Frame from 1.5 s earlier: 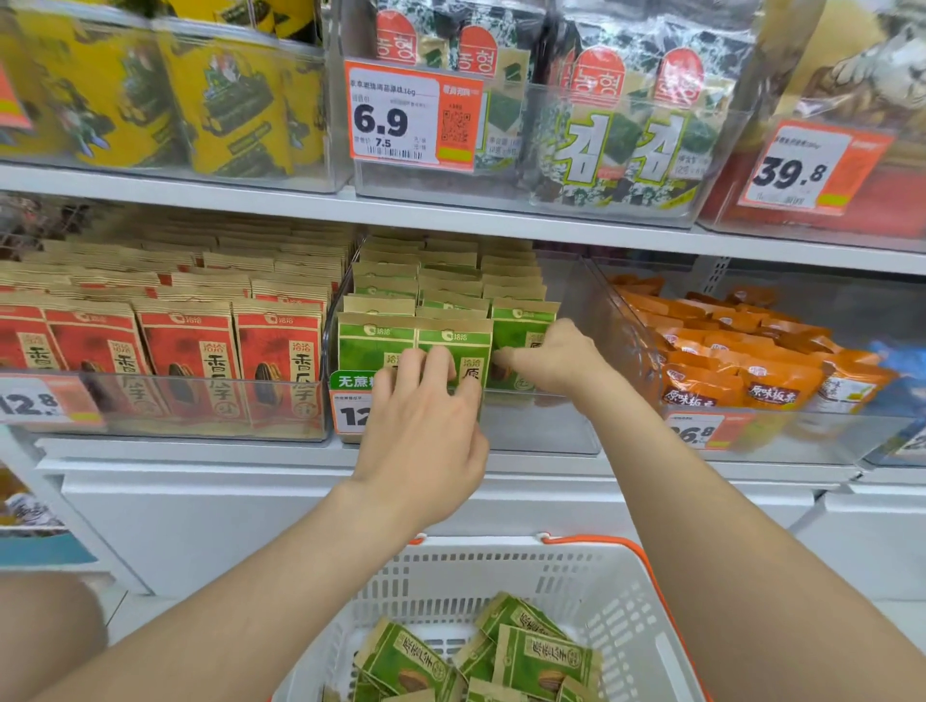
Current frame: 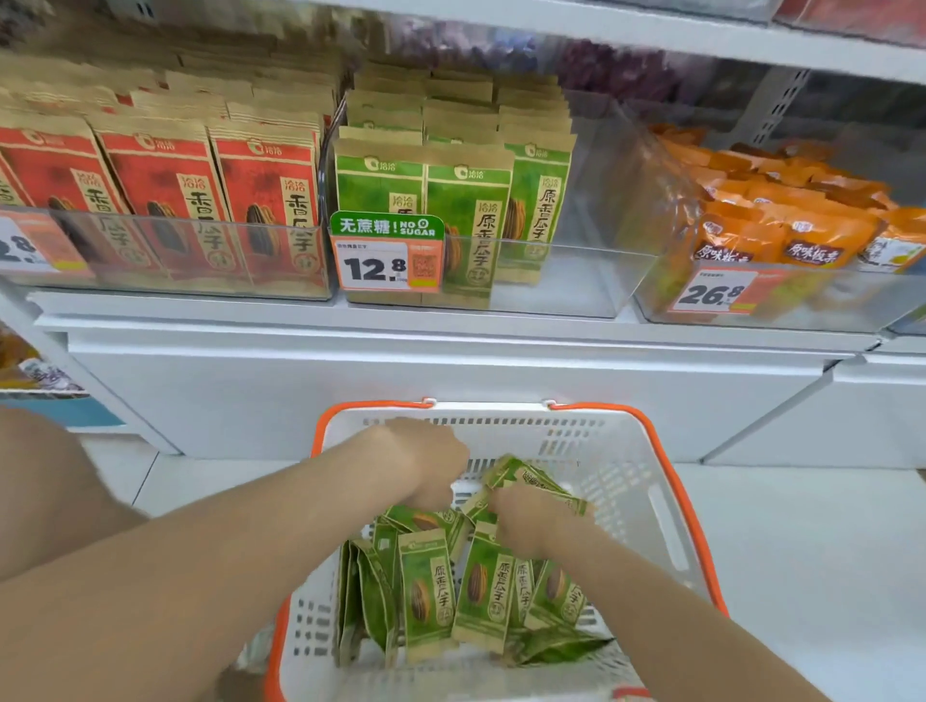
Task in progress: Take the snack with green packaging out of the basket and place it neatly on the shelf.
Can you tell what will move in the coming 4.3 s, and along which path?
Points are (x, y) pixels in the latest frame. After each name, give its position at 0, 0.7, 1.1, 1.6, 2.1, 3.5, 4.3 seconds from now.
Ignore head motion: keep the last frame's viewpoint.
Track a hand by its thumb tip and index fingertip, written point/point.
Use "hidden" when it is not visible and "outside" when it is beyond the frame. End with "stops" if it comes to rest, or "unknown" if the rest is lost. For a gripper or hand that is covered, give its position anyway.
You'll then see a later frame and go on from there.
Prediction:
green sunflower seed packet: (486, 586) (490, 612) (480, 505) (478, 277) (493, 171) (551, 160) (548, 195)
left hand: (443, 483)/(426, 486) (442, 480)/(429, 484) (468, 513)/(443, 473) (444, 248)/(452, 314) (447, 183)/(444, 200) (453, 226)/(476, 197) (453, 355)/(437, 363)
right hand: (511, 522)/(509, 523) (507, 608)/(492, 553) (463, 517)/(471, 486) (510, 274)/(505, 289) (520, 222)/(530, 193) (561, 201)/(579, 181) (513, 377)/(512, 387)

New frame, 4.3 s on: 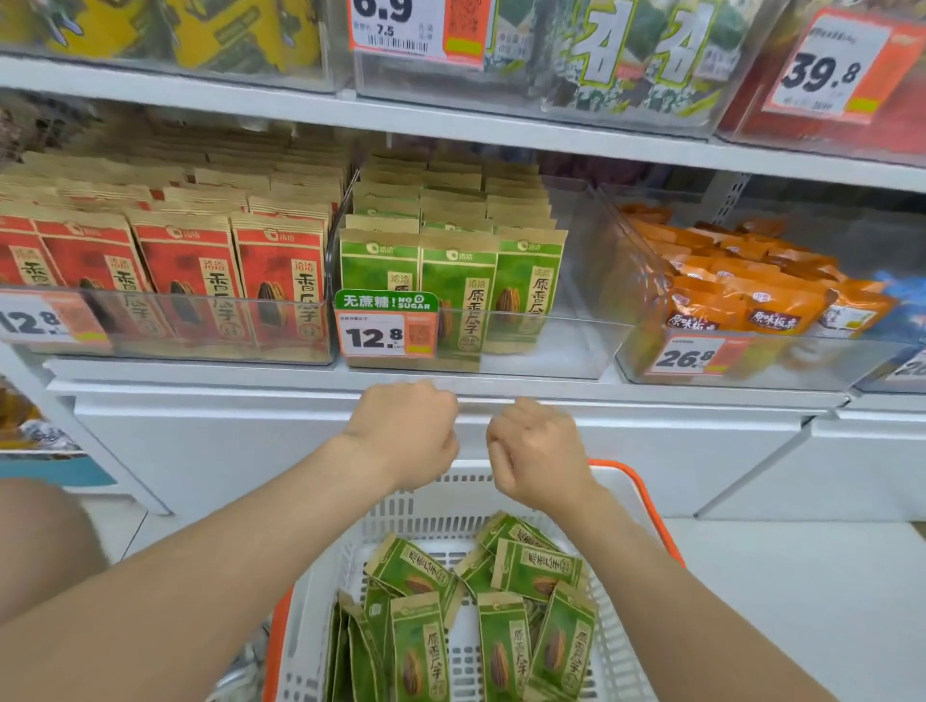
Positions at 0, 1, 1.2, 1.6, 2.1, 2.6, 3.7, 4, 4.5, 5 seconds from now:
green sunflower seed packet: (537, 572) (499, 480) (506, 425) (512, 294) (566, 218) (522, 291) (546, 311) stops
green sunflower seed packet: outside outside outside outside outside outside outside outside (507, 595) (555, 405)
left hand: (447, 418)/(431, 426) (461, 433)/(433, 451) (511, 375)/(473, 420) (474, 240)/(465, 299) (456, 314)/(471, 238) (459, 319)/(464, 227) (491, 537)/(498, 540) (494, 546)/(492, 549) (461, 541)/(492, 496) (539, 395)/(504, 359)
right hand: (504, 438)/(503, 447) (503, 464)/(504, 456) (525, 400)/(521, 387) (509, 281)/(531, 237) (549, 242)/(582, 212) (530, 278)/(544, 286) outside/(560, 663) outside/(540, 681) (521, 563)/(507, 585) (569, 373)/(574, 365)

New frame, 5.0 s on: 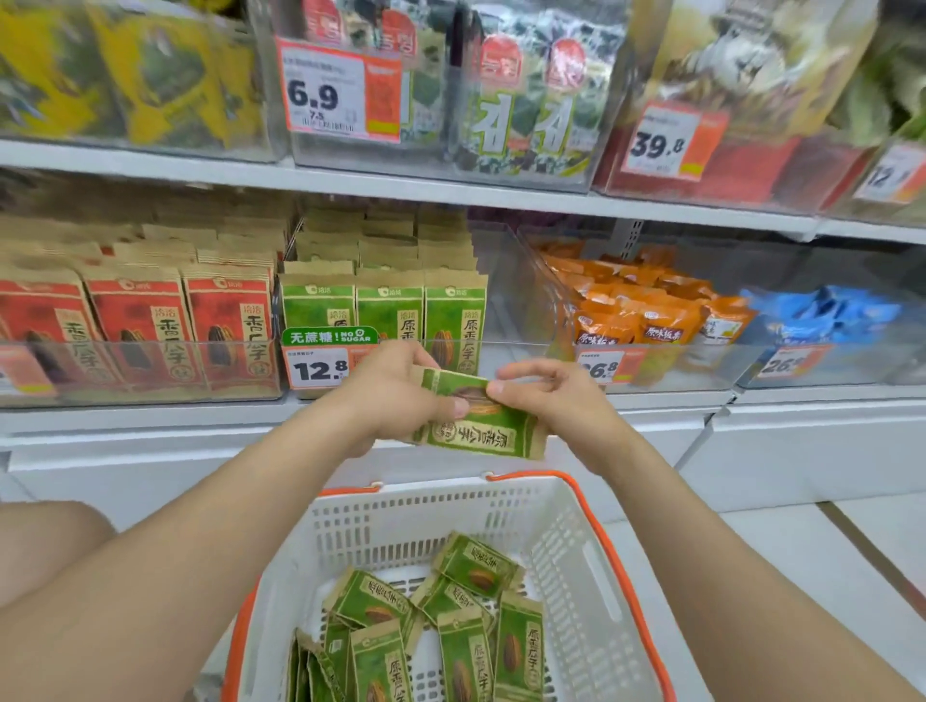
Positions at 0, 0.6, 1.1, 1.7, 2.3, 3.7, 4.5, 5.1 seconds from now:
green sunflower seed packet: (480, 414) (558, 254) (501, 293) (475, 248) (483, 249) stops
green sunflower seed packet: (519, 646) (519, 646) (519, 646) hidden hidden (531, 617) (485, 648) (474, 433)
left hand: (467, 407)/(436, 378) (486, 340)/(457, 275) (500, 315)/(471, 268) (484, 318)/(455, 267) (481, 316)/(457, 266) (478, 555)/(471, 559) (461, 540)/(462, 546) (491, 410)/(472, 403)
right hand: (490, 386)/(498, 380) (560, 281)/(592, 230) (516, 295)/(520, 267) (513, 258)/(514, 240) (497, 312)/(484, 274) (516, 672)/(501, 639) (482, 663)/(499, 602) (491, 409)/(497, 411)

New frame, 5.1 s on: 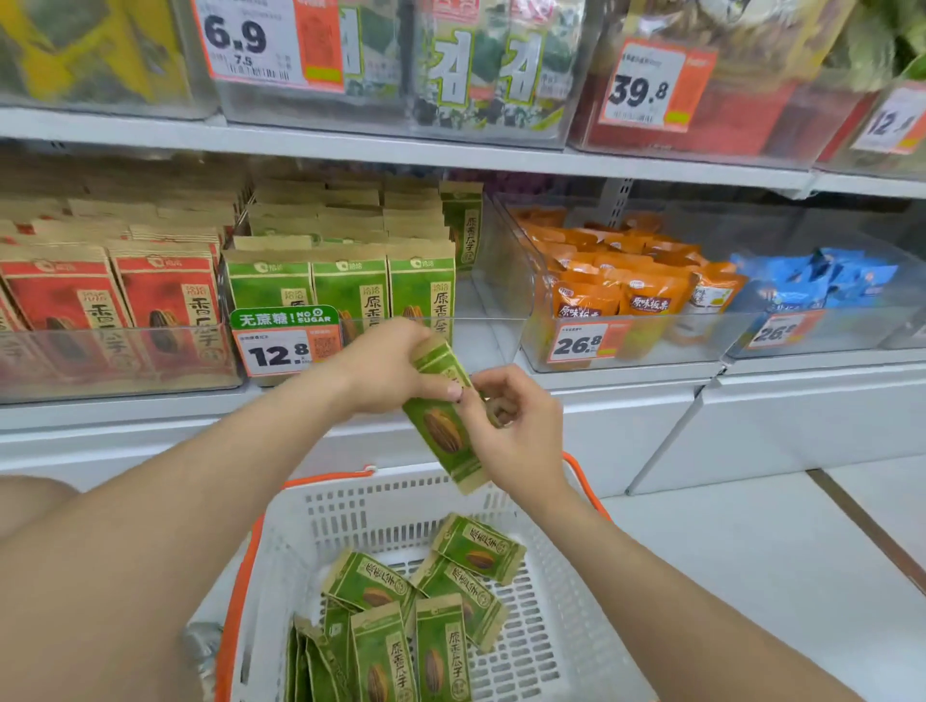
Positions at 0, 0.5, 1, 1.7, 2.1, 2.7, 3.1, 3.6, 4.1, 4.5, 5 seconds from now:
green sunflower seed packet: (447, 417) (475, 325) (489, 264) (471, 239) (464, 229) stops
green sunflower seed packet: (477, 549) (477, 549) (477, 549) (477, 549) (477, 549) (477, 549) (477, 549) (468, 543) (451, 541) (431, 464) (445, 353)
left hand: (463, 392)/(443, 384) (503, 271)/(483, 272) (458, 289)/(436, 242) (461, 285)/(428, 256) (451, 284)/(428, 255) (438, 311)/(449, 247) (435, 453)/(415, 443) (432, 509)/(421, 513) (411, 501)/(407, 503) (438, 408)/(400, 440) (399, 295)/(414, 318)
right hand: (464, 391)/(470, 393) (464, 327)/(471, 263) (490, 268)/(501, 240) (486, 236)/(481, 220) (460, 264)/(447, 240) (488, 267)/(480, 257) (474, 418)/(474, 426) (497, 572)/(484, 565) (481, 556)/(470, 560) (444, 441)/(455, 428) (481, 320)/(484, 325)

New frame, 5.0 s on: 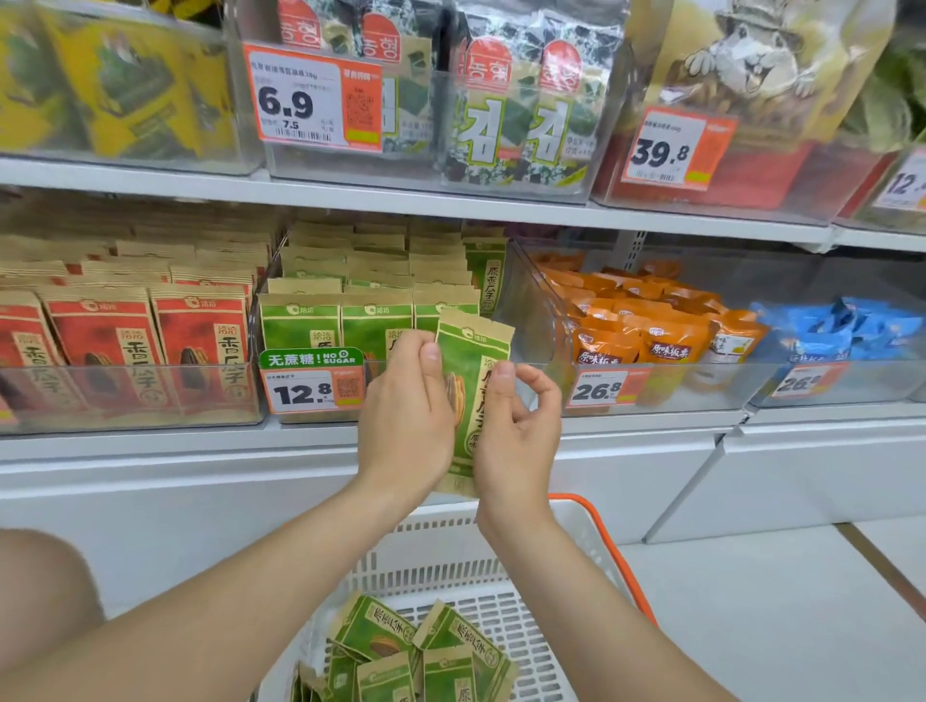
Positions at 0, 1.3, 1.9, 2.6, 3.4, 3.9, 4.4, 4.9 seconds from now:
green sunflower seed packet: (466, 398) (485, 292) (486, 275) stops
green sunflower seed packet: (449, 677) (449, 677) (449, 677) (449, 677) outside (450, 633) (482, 404) (510, 311)
left hand: (424, 344)/(438, 365) (464, 345)/(457, 295) (467, 337)/(457, 297) (451, 374)/(452, 332) (413, 603)/(413, 603) (416, 583)/(406, 544) (472, 408)/(461, 379) (446, 369)/(456, 302)
right hand: (503, 369)/(505, 373) (523, 280)/(504, 247) (496, 305)/(481, 297) (532, 330)/(526, 337) outside/(434, 659) (444, 616)/(443, 591) (471, 394)/(471, 362) (511, 315)/(507, 285)

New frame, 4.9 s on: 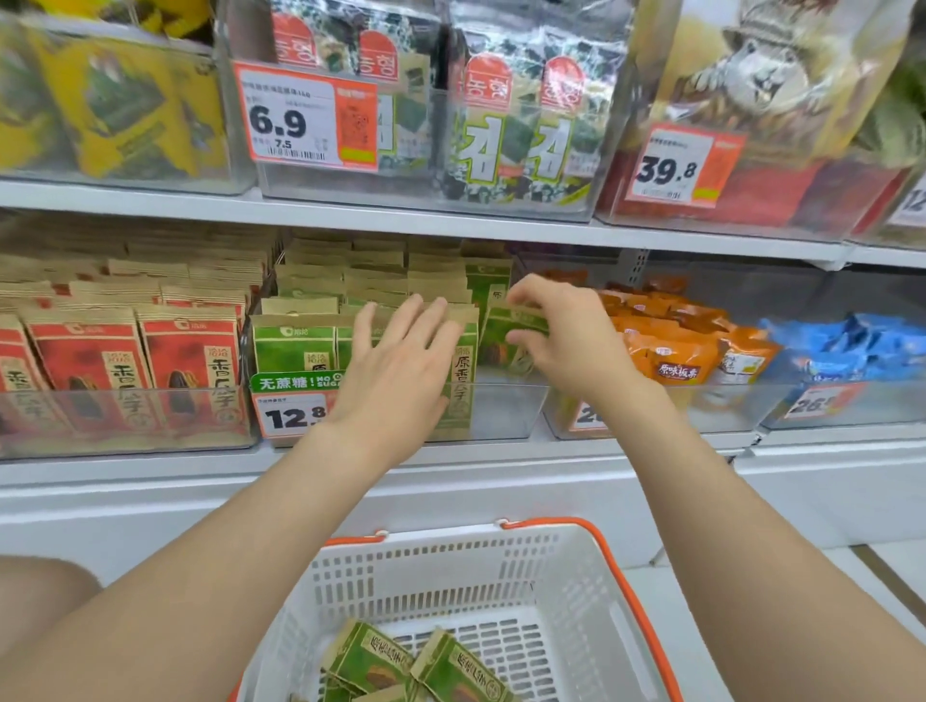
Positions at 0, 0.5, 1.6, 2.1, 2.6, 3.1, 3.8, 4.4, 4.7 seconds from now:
green sunflower seed packet: (511, 333) (486, 305) (492, 298) (492, 298) (492, 298) (492, 298) (492, 298) (492, 298) hidden
green sunflower seed packet: (463, 673) (463, 673) (463, 673) (463, 673) (447, 692) (429, 632) (470, 410) (508, 338) (492, 314)
left hand: (445, 392)/(455, 323) (461, 390)/(442, 377) (452, 422)/(442, 416) (428, 581)/(417, 581) (427, 584)/(420, 582) (391, 582)/(378, 563) (483, 437)/(452, 410) (472, 361)/(453, 293) (460, 362)/(451, 312)
right hand: (513, 336)/(508, 305) (526, 316)/(509, 268) (514, 367)/(517, 380) (479, 667)/(488, 660) outside/(465, 673) (440, 642)/(440, 606) (474, 426)/(455, 354) (519, 341)/(509, 301) (525, 320)/(514, 295)

